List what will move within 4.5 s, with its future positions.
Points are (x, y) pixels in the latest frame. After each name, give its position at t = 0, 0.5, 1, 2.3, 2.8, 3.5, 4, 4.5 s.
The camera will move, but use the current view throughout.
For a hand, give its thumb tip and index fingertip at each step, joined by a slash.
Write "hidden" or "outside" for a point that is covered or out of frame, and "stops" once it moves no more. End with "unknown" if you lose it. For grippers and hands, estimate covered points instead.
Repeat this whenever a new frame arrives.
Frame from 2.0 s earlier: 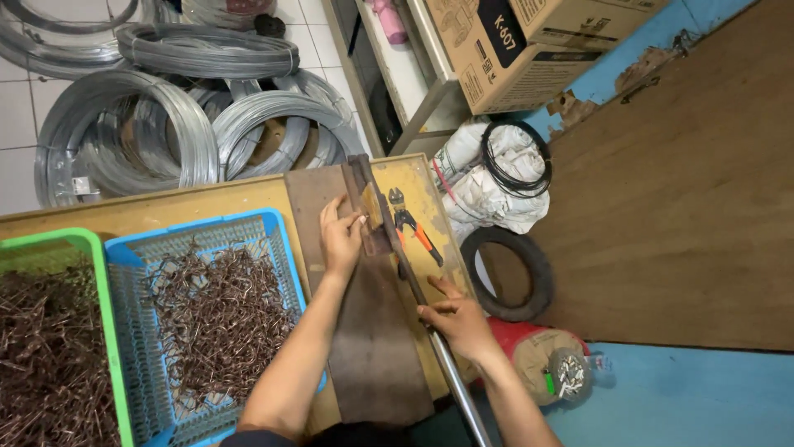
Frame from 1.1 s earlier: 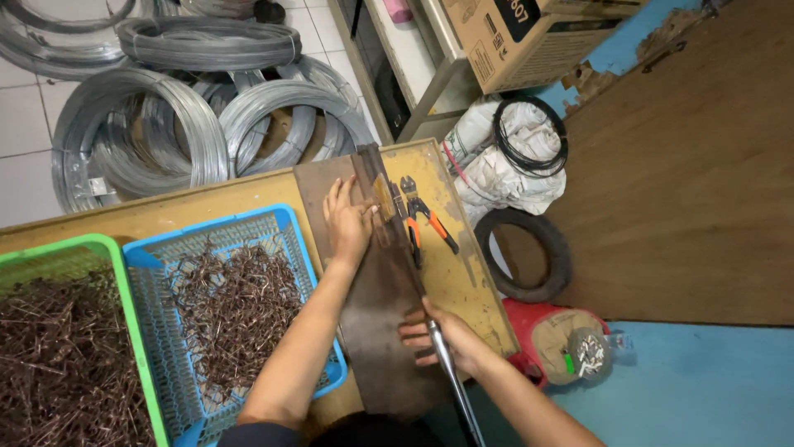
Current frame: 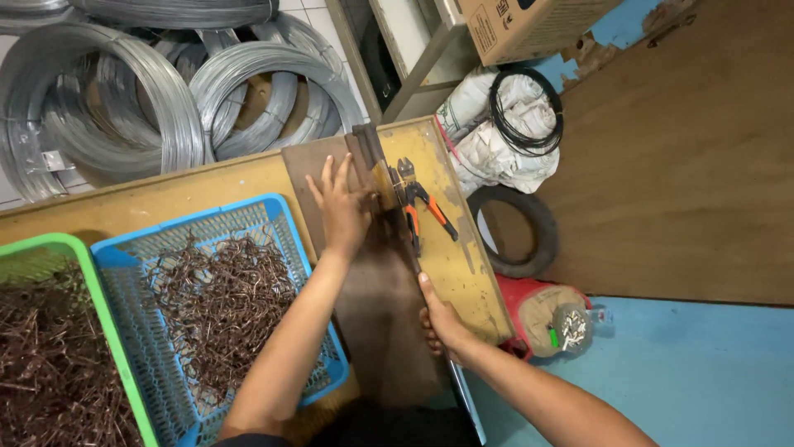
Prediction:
steel bender lever with chrome handle: (433, 313) (420, 306) (417, 300) (424, 306) (429, 310) (432, 318) (463, 333) (460, 339)
small copper wire hook: (377, 194) hidden hidden hidden hidden (379, 201) (379, 210) (383, 214)
left hand: (375, 201)/(373, 194) (378, 196)/(376, 198) (376, 196)/(376, 203) (375, 195)/(379, 195) (376, 195)/(379, 194) (380, 200)/(379, 210) (378, 212)/(377, 207) (379, 220)/(378, 213)
right hand: (422, 273)/(425, 323) (420, 277)/(424, 321) (419, 280)/(423, 320) (417, 277)/(421, 319) (418, 277)/(424, 320) (416, 305)/(435, 313) (431, 301)/(458, 308) (431, 302)/(458, 312)

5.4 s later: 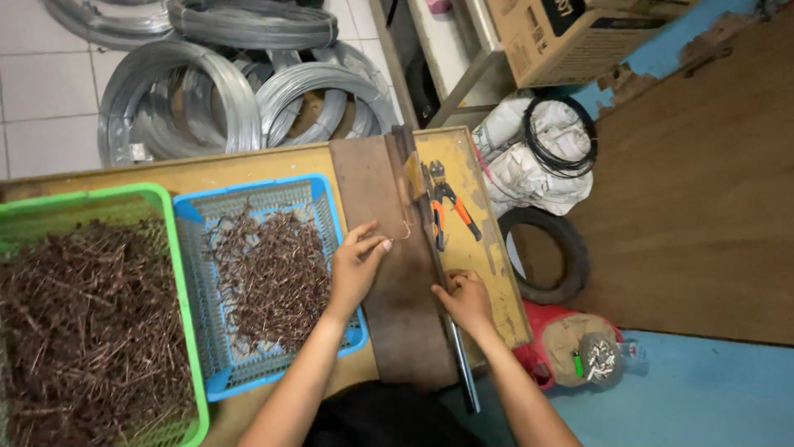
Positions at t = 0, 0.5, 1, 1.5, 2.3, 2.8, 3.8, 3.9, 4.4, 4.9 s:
steel bender lever with chrome handle: (447, 308) (410, 335) (410, 335) (410, 335) (410, 335) (410, 335) (453, 309) (453, 308) (492, 278) (491, 282)
small copper wire hook: (401, 236) (370, 310) hidden hidden hidden hidden hidden hidden hidden hidden
small copper wire hook: hidden hidden hidden hidden hidden (192, 268) (388, 207) (387, 205) (393, 201) (397, 197)
left hand: (390, 244)/(388, 238) (364, 311)/(359, 307) (272, 321)/(260, 306) (256, 330)/(259, 324) (163, 347)/(155, 337) (181, 338)/(142, 328) (374, 220)/(374, 215) (375, 216)/(374, 213) (380, 208)/(381, 203) (381, 204)/(382, 202)
right hand: (432, 288)/(452, 294) (386, 303)/(388, 285) (317, 286)/(318, 275) (270, 289)/(276, 283) (155, 266)/(161, 263) (200, 247)/(204, 245) (433, 292)/(444, 292) (434, 292)/(446, 291) (472, 258)/(474, 270) (475, 266)/(475, 274)

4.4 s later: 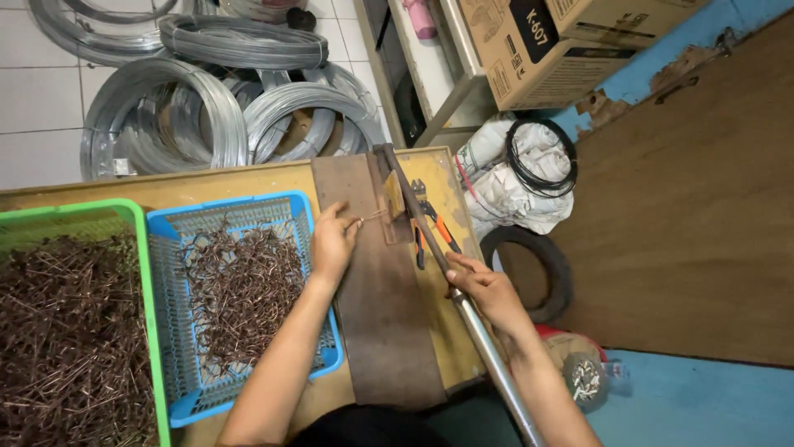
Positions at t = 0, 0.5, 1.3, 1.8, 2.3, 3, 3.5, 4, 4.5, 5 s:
steel bender lever with chrome handle: (457, 294) (458, 298) (442, 309) (432, 318) (430, 315) (427, 309) (424, 313) (424, 308) (429, 315) (430, 321)
small copper wire hook: (371, 217) (376, 214) (389, 204) (390, 206) (393, 204) hidden hidden hidden hidden hidden
left hand: (358, 224)/(359, 220) (359, 220)/(360, 218) (386, 206)/(385, 203) (388, 206)/(387, 205) (390, 205)/(387, 203) (391, 204)/(389, 203) (390, 202)/(393, 202) (388, 205)/(390, 202) (394, 207)/(391, 200) (392, 211)/(390, 203)
right hand: (444, 274)/(446, 286) (448, 282)/(449, 291) (431, 296)/(432, 303) (426, 301)/(421, 308) (430, 278)/(410, 332) (424, 279)/(423, 327) (426, 289)/(423, 327) (423, 285)/(426, 322) (419, 287)/(417, 327) (419, 288)/(417, 328)

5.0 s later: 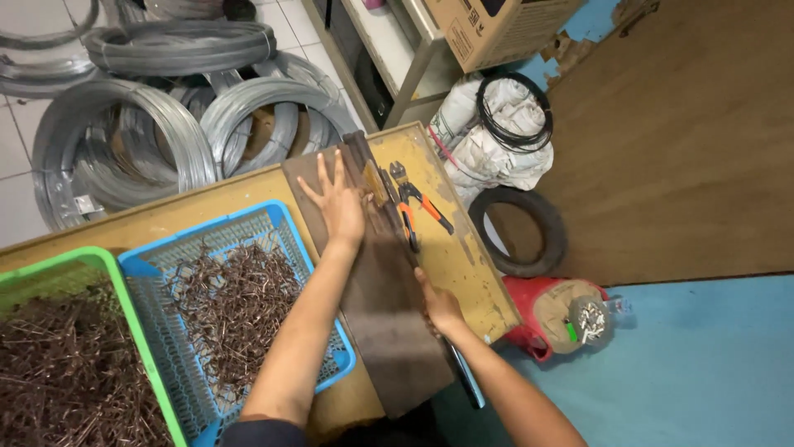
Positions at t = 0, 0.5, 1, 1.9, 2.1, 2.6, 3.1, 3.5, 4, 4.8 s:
steel bender lever with chrome handle: (432, 307) (432, 310) (430, 309) (433, 308) (435, 306) (448, 279) (451, 282) (450, 285) (449, 292) (428, 304)
small copper wire hook: hidden hidden hidden (371, 198) (370, 199) (372, 208) (377, 210) (377, 210) (385, 220) (350, 260)
left hand: (373, 200)/(369, 193) (373, 199)/(369, 194) (374, 202)/(370, 197) (369, 202)/(365, 197) (369, 203)/(365, 198) (373, 211)/(371, 207) (375, 216)/(373, 211) (377, 218)/(374, 215) (382, 227)/(382, 222) (344, 273)/(341, 267)
right hand: (415, 273)/(420, 312) (413, 273)/(417, 314) (413, 272)/(418, 315) (416, 293)/(432, 292) (417, 290)/(437, 293) (430, 268)/(448, 270) (435, 272)/(447, 270) (433, 273)/(447, 272) (430, 279)/(447, 281) (411, 281)/(431, 276)

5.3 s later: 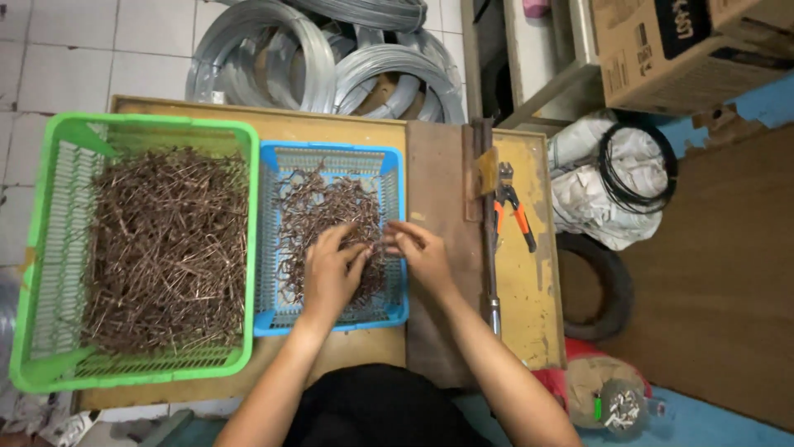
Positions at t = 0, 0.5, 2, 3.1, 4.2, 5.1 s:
steel bender lever with chrome handle: (494, 302) (494, 302) (494, 302) (519, 296) (531, 292) (501, 301)
small copper wire hook: hidden hidden (427, 214) (459, 188) (464, 187) (475, 186)
left hand: (369, 255)/(368, 249) (275, 275)/(269, 270) (408, 222)/(410, 216) (443, 190)/(445, 187) (454, 189)/(455, 189) (470, 189)/(470, 184)
right hand: (395, 235)/(388, 221) (306, 224)/(303, 217) (440, 220)/(437, 219) (509, 270)/(508, 274) (521, 265)/(518, 270) (493, 276)/(491, 278)

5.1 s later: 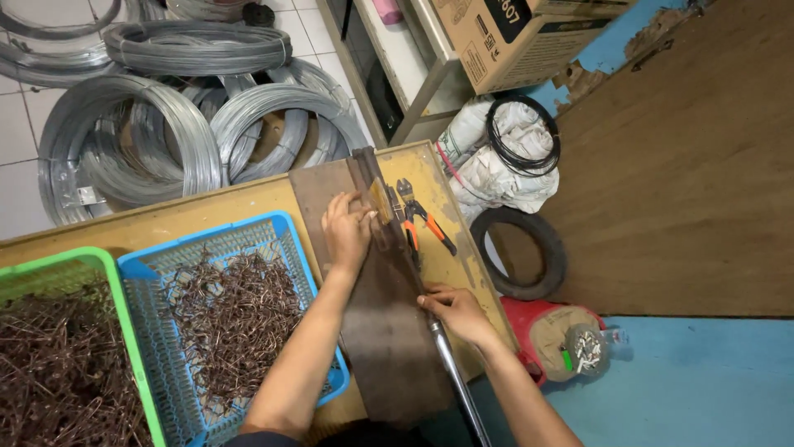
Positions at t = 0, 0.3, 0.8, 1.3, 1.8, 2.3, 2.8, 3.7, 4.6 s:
right hand: (417, 299)/(418, 300) (416, 301)/(416, 302) (424, 278)/(401, 330) (421, 275)/(424, 324) (417, 280)/(420, 327) (418, 284)/(420, 326) stops

